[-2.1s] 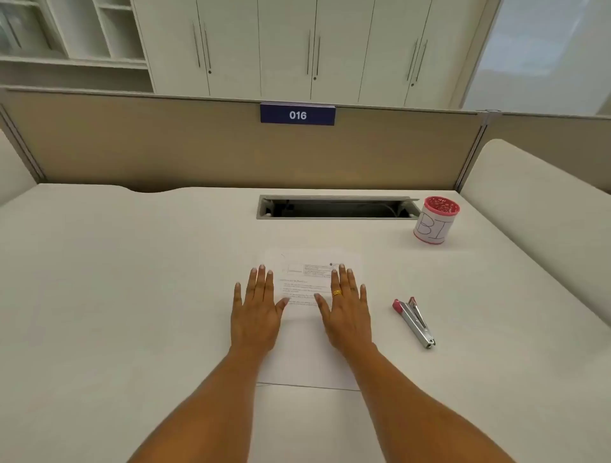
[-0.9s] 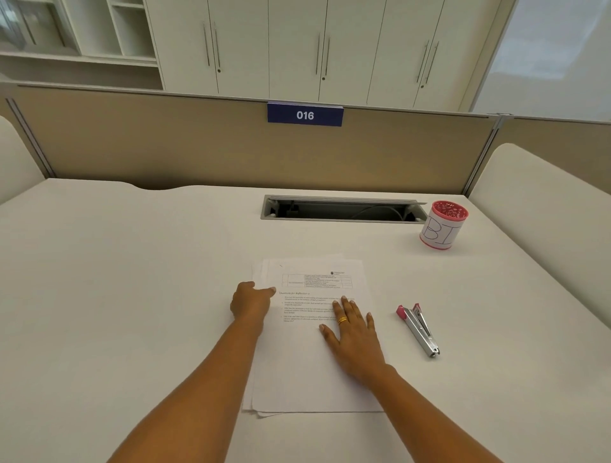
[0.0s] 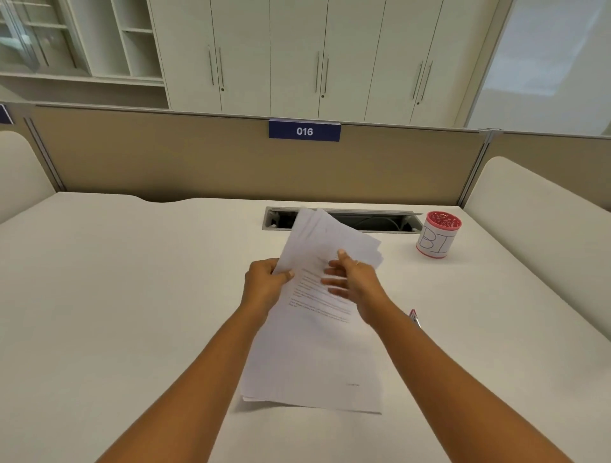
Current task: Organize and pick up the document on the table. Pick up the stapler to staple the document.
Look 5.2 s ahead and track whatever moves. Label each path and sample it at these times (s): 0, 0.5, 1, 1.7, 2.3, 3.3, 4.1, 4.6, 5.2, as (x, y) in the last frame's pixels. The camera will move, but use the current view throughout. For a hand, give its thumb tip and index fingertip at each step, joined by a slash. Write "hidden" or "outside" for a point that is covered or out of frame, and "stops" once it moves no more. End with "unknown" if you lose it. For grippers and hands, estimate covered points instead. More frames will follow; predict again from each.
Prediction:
stack of white printed papers: (315, 313) (285, 341) (282, 331) (296, 285) (300, 293) (311, 308) (313, 316) stops
silver and pink stapler: (415, 319) (415, 319) (415, 319) (415, 319) (415, 319) (415, 319) (403, 339) (400, 342) (356, 345)
left hand: (291, 268)/(294, 266) (284, 265)/(283, 270) (273, 240)/(268, 234) (296, 305)/(297, 299) (277, 319)/(276, 307) (279, 352)/(273, 342) (279, 354)/(274, 346) (283, 351)/(279, 349) (292, 351)/(290, 350)
right hand: (338, 252)/(327, 265) (330, 259)/(331, 263) (339, 264)/(338, 270) (317, 309)/(310, 305) (383, 324)/(370, 319) (374, 331)/(381, 326) (414, 342)/(402, 324) (406, 342)/(400, 327) (344, 344)/(349, 324)

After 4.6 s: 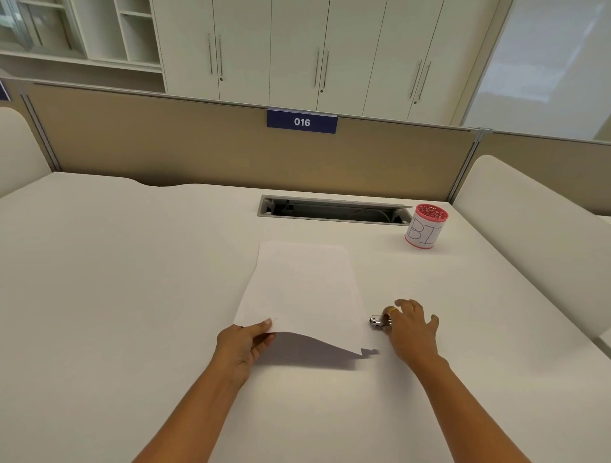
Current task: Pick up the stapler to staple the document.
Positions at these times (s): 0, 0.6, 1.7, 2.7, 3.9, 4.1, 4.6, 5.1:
silver and pink stapler: (384, 321) (343, 319) (310, 324) (312, 338) (320, 339) (319, 339) (310, 334) (305, 327)
left hand: (274, 324)/(271, 321) (283, 324)/(280, 322) (288, 316)/(285, 319) (288, 317)/(282, 310) (290, 319)/(284, 315) (288, 320)/(283, 317) (285, 324)/(283, 321) (287, 321)/(286, 324)
right hand: (390, 322)/(385, 309) (331, 320)/(337, 302) (302, 325)/(302, 307) (298, 322)/(298, 314) (301, 324)/(300, 332) (300, 325)/(297, 328) (295, 323)/(298, 312) (295, 323)/(293, 313)

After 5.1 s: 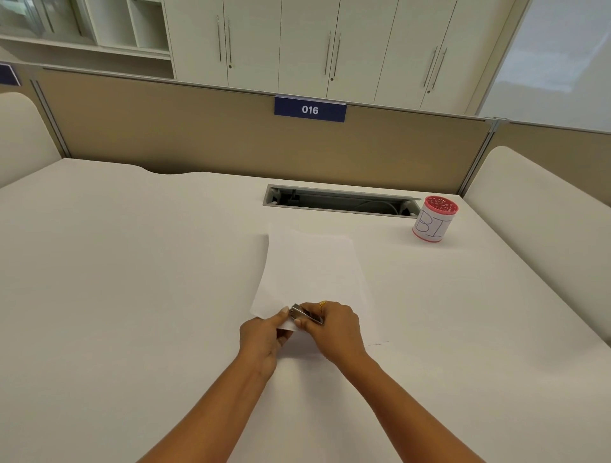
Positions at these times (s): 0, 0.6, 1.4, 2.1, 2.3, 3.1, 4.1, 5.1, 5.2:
stack of white printed papers: (311, 281) (308, 280) (324, 286) stops
left hand: (289, 310)/(288, 313) (287, 305)/(287, 310) (299, 303)/(294, 302) (293, 300)/(292, 302) (290, 299)/(288, 293) (287, 297)/(284, 299) (289, 305)/(280, 310) (284, 305)/(277, 305) (284, 306)/(277, 305)
right hand: (297, 313)/(296, 302) (295, 305)/(298, 299) (304, 290)/(300, 296) (306, 291)/(303, 291) (307, 302)/(304, 290) (294, 307)/(292, 293) stops

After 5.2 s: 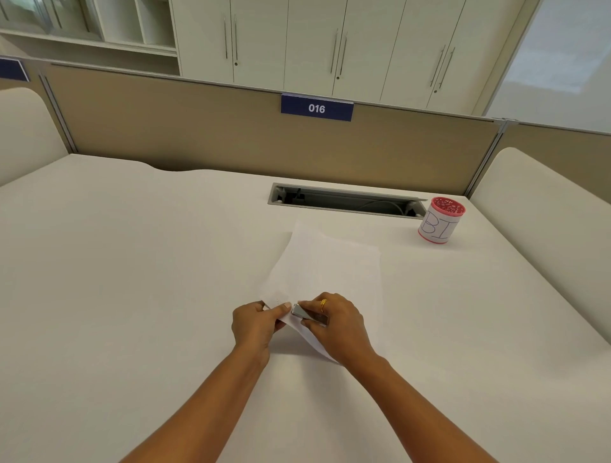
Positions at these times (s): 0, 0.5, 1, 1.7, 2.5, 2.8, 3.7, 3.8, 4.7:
left hand: (289, 306)/(282, 304) (289, 306)/(283, 309) (290, 313)/(283, 311) (290, 311)/(279, 318) (289, 312)/(279, 320) (289, 311)/(280, 317) (289, 311)/(276, 320) (290, 312)/(275, 322) (290, 314)/(278, 317)
right hand: (301, 309)/(297, 293) (299, 310)/(294, 294) (298, 318)/(292, 301) (296, 318)/(293, 303) (293, 311)/(292, 302) (298, 311)/(291, 301) (297, 314)/(292, 302) stops

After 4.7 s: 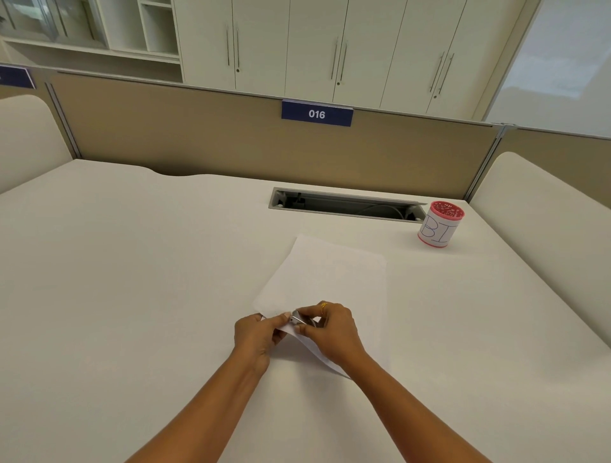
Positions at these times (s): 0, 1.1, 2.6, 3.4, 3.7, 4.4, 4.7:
silver and pink stapler: (306, 322) (303, 321) (297, 326) (288, 334) (288, 334) (293, 321) (316, 319)
right hand: (294, 322)/(293, 309) (292, 314)/(290, 304) (283, 319)/(283, 323) (290, 322)/(288, 322) (297, 325)/(290, 320) (298, 319)/(291, 312) (311, 317)/(309, 300)

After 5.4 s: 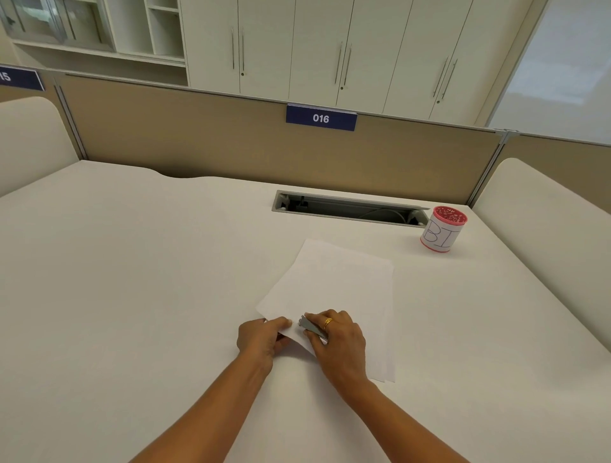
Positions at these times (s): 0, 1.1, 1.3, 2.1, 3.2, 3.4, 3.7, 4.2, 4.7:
silver and pink stapler: (314, 328) (303, 325) (301, 325) (303, 323) hidden hidden hidden (288, 340) (307, 324)
left hand: (291, 325)/(283, 323) (288, 317)/(277, 325) (286, 321)/(275, 331) (292, 318)/(280, 330) (288, 304)/(280, 314) (289, 306)/(282, 315) (291, 309)/(281, 318) (295, 320)/(286, 322) (294, 316)/(285, 319)
right hand: (306, 332)/(303, 317) (296, 319)/(292, 306) (284, 314)/(291, 323) (295, 315)/(286, 304) (288, 349)/(278, 344) (288, 349)/(280, 345) (288, 348)/(277, 343) (288, 343)/(282, 334) (302, 322)/(298, 310)

